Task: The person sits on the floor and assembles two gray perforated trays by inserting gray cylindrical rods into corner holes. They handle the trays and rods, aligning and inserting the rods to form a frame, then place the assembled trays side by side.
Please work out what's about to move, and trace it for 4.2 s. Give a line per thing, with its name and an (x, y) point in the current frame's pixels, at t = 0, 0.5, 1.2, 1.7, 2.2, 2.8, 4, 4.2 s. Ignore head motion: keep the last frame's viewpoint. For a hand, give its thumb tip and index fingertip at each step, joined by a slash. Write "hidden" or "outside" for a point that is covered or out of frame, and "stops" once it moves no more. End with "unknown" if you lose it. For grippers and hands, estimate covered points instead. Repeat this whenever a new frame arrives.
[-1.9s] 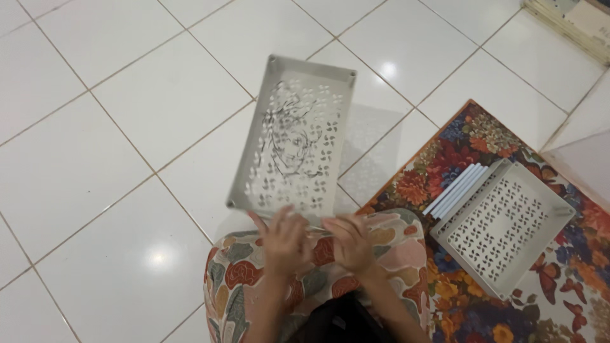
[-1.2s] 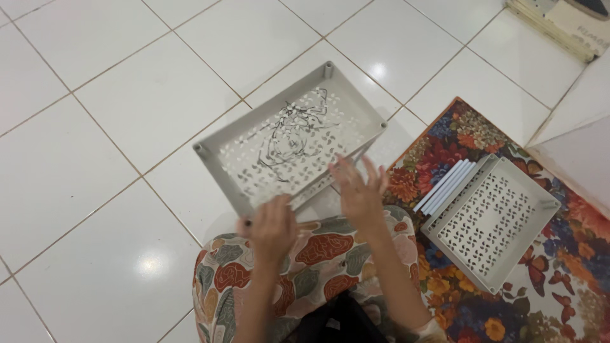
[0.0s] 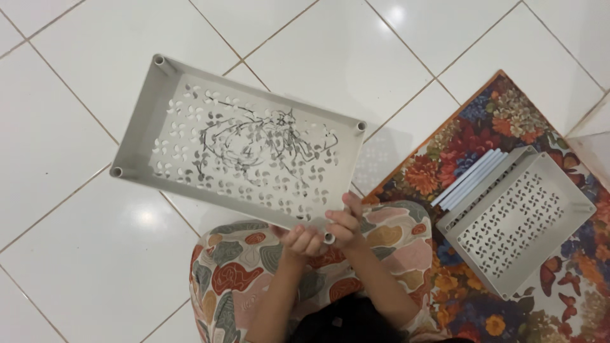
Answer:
gray two-tier tray rack with black scribbles: (243, 148) (254, 135) (274, 116) (280, 133) (293, 158) (298, 139) (242, 198) (249, 188)
left hand: (322, 242)/(317, 240) (316, 233)/(318, 227) (269, 208)/(269, 201) (332, 247)/(318, 237) (337, 262)/(321, 260) (250, 237)/(262, 238) (359, 220)/(352, 217) (358, 226)/(355, 213)
right hand: (320, 228)/(332, 226) (329, 215)/(334, 219) (337, 226)/(318, 226) (317, 230)/(328, 226) (334, 261)/(348, 259) (374, 178)/(359, 166) (353, 213)/(363, 208) (353, 204)/(366, 204)

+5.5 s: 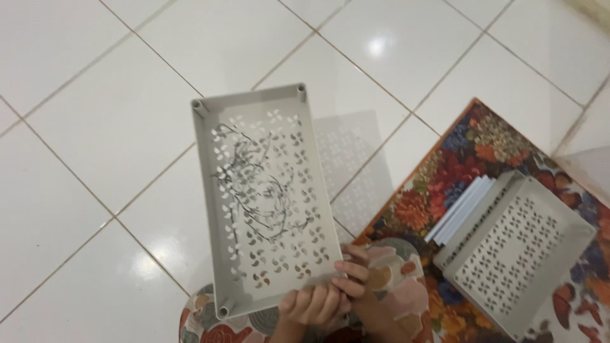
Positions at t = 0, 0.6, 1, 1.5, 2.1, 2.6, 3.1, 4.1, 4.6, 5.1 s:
gray two-tier tray rack with black scribbles: (267, 198) (268, 188) (202, 192) (168, 205) (121, 226) stops
gray perforated tray: (515, 255) (515, 255) (515, 255) (515, 255) (532, 249) (510, 241) (526, 219) (308, 157) (318, 165) (318, 165)
pale blue-gray rod: (453, 209) (453, 209) (453, 209) (453, 209) (453, 209) (453, 209) (453, 209) (453, 209) (453, 209) (436, 205)
left hand: (343, 291)/(328, 290) (228, 286)/(215, 262) (161, 298)/(150, 275) (236, 299)/(194, 287) (483, 283)/(479, 267) (451, 255)/(442, 244) (441, 240)/(437, 228) (280, 214)/(276, 210) (405, 226)/(398, 223) (405, 233)/(402, 231)
right hand: (335, 286)/(336, 277) (332, 264)/(338, 230) (272, 254)/(274, 220) (303, 251)/(298, 223) (521, 299)/(521, 287) (500, 302)/(522, 298) (524, 295)/(537, 284) (348, 199)/(350, 182) (439, 235)/(446, 226) (435, 245)/(439, 235)

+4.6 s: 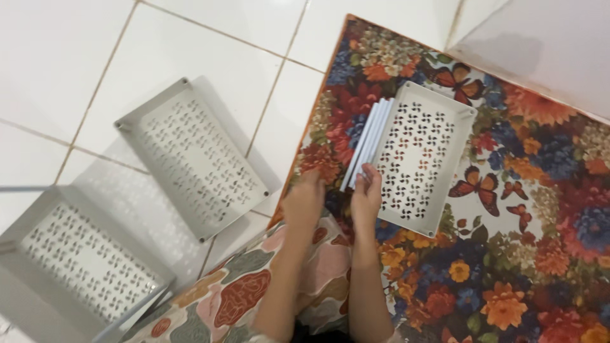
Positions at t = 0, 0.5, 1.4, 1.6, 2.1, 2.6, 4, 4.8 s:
pale blue-gray rod: (359, 147) (353, 148) (194, 217) (198, 213) (196, 258) (196, 266) (186, 259) (186, 259)
pale blue-gray rod: (367, 144) (367, 144) (367, 144) (367, 144) (367, 144) (367, 144) (371, 135) (304, 158)
left hand: (320, 184)/(314, 182) (332, 186)/(329, 185) (207, 240)/(200, 230) (207, 240)/(201, 231) (207, 250)/(201, 237) (214, 248)/(206, 243) (353, 168)/(349, 163) (287, 193)/(278, 178)
right hand: (360, 178)/(365, 166) (359, 188)/(362, 176) (198, 238)/(194, 230) (199, 234)/(196, 228) (181, 283)/(169, 259) (177, 261)/(204, 267) (379, 170)/(374, 162) (291, 175)/(289, 168)

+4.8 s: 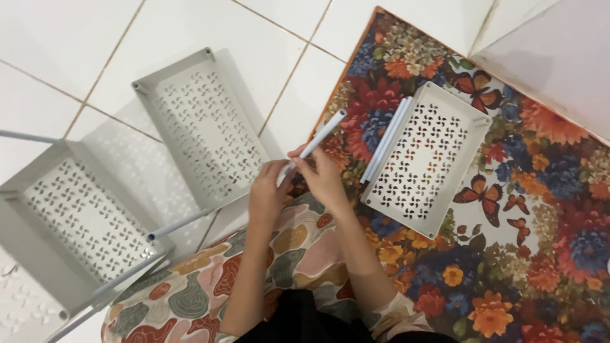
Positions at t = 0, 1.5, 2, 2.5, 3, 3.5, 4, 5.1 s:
gray perforated tray: (205, 131) (213, 129) (209, 131) (213, 136) (203, 133) (237, 129) (211, 128) (218, 122)
pale blue-gray rod: (181, 224) (181, 224) (181, 224) (181, 224) (126, 216) (108, 104) (88, 40) (178, 19)
pale blue-gray rod: (313, 144) (274, 172) (267, 183) (270, 189) (244, 201) (169, 195) (72, 137) (96, 67)
left hand: (290, 177)/(284, 161) (284, 180)/(276, 169) (289, 176)/(287, 186) (295, 181)/(295, 183) (257, 190)/(245, 166) (201, 185)/(169, 196) (219, 164)/(184, 162) (372, 170)/(367, 165)
right hand: (297, 160)/(296, 153) (269, 178)/(271, 168) (264, 171)/(266, 187) (272, 178)/(271, 190) (258, 167)/(249, 166) (278, 160)/(277, 154) (273, 161)/(276, 148) (382, 174)/(386, 163)

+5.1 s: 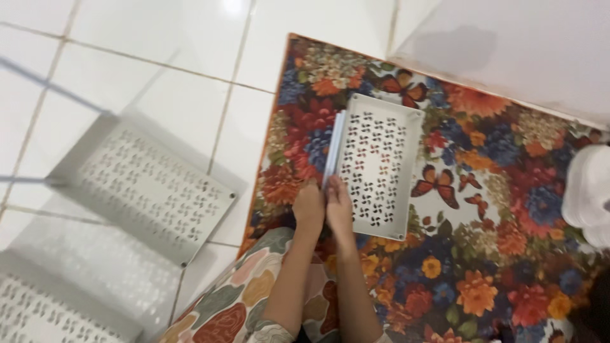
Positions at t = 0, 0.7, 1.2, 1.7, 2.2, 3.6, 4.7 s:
gray perforated tray: (148, 189) (148, 189) (148, 189) (148, 188) (146, 184) (130, 190) (141, 193)
pale blue-gray rod: (333, 151) (270, 158) (186, 235) (179, 252) (154, 281) (114, 301) (114, 301)
pale blue-gray rod: (339, 143) (339, 143) (339, 143) (339, 143) (339, 143) (329, 145) (258, 176)
left hand: (319, 187)/(314, 184) (262, 210)/(258, 200) (185, 266)/(172, 255) (191, 264)/(180, 254) (192, 266)/(181, 254) (296, 214)/(279, 199) (225, 216)/(224, 206)
right hand: (332, 187)/(333, 175) (273, 193)/(277, 172) (172, 226)/(179, 244) (173, 233)/(188, 255) (156, 272)/(180, 271) (315, 185)/(310, 179) (237, 170)/(242, 193)

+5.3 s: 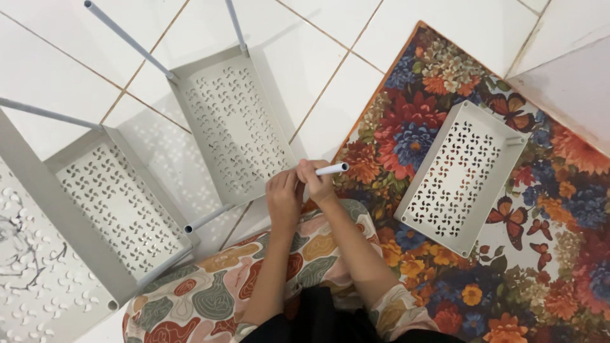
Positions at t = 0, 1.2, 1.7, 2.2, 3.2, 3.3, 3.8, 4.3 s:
gray perforated tray: (234, 128) (234, 117) (236, 122) (251, 125) stops
gray perforated tray: (459, 178) (459, 178) (459, 178) (452, 176) (447, 163) (446, 142) (230, 79) (226, 91)
pale blue-gray rod: (324, 171) (303, 170) (303, 167) (301, 167) (301, 167) (301, 167) hidden hidden
left hand: (302, 180)/(298, 173) (294, 177)/(292, 167) (293, 175)/(289, 162) (377, 187)/(345, 172) (412, 195)/(411, 176) (408, 197)/(407, 175) (190, 185)/(169, 166) (183, 191)/(171, 173)
right hand: (303, 160)/(308, 180) (289, 165)/(297, 178) (285, 156)/(287, 168) (447, 219)/(459, 210) (468, 230)/(477, 215) (472, 222)/(482, 204) (330, 141)/(329, 107) (318, 143)/(317, 113)

